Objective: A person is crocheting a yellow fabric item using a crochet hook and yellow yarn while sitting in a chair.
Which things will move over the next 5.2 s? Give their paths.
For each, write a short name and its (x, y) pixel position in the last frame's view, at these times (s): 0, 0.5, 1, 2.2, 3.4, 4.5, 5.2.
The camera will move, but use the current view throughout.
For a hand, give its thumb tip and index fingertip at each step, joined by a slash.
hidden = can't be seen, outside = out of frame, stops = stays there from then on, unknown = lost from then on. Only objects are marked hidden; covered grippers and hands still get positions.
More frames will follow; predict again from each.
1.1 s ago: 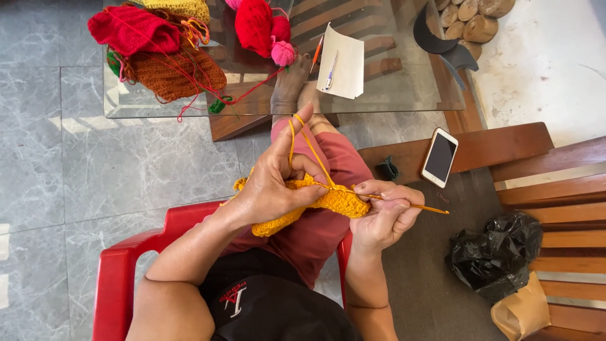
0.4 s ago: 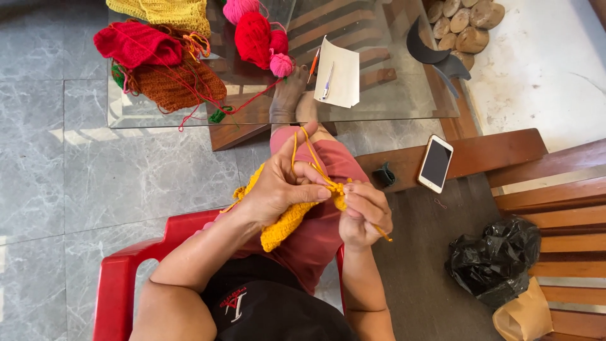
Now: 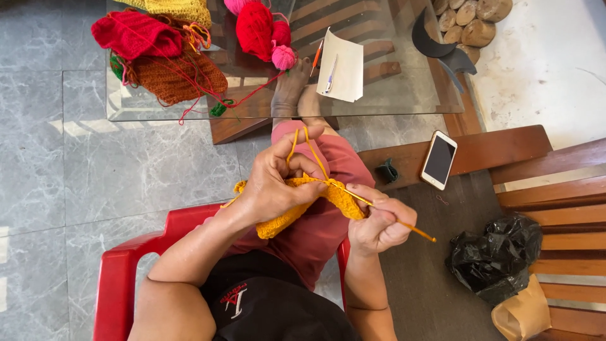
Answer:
gold crochet hook: (381, 209) (374, 199) (364, 209) (390, 203) (371, 196) (388, 210) (386, 208)
left hand: (328, 191)/(320, 127) (336, 194)/(329, 133) (344, 189)/(320, 122) (332, 192)/(332, 135) (332, 182)/(324, 132) (324, 199)/(342, 164) (313, 201)/(335, 174)
right hand: (394, 219)/(381, 210) (391, 204)/(372, 195) (347, 196)/(348, 187) (412, 209)/(393, 204) (381, 206)/(365, 191) (412, 219)/(392, 210) (410, 215)/(392, 207)

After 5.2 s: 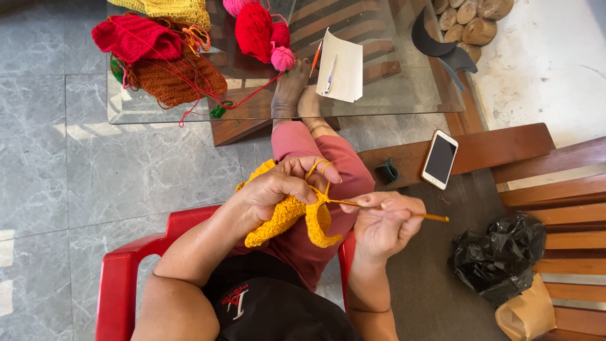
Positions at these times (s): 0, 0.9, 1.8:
yellow crocheted fabric with yarn: (290, 206) (299, 198) (291, 197)
gold crochet hook: (385, 208) (377, 189) (352, 198)
left hand: (312, 202)/(334, 174) (348, 195)/(351, 156) (333, 197)/(321, 129)
right hand: (410, 215)/(392, 207) (391, 194)/(372, 187) (344, 200)/(344, 190)

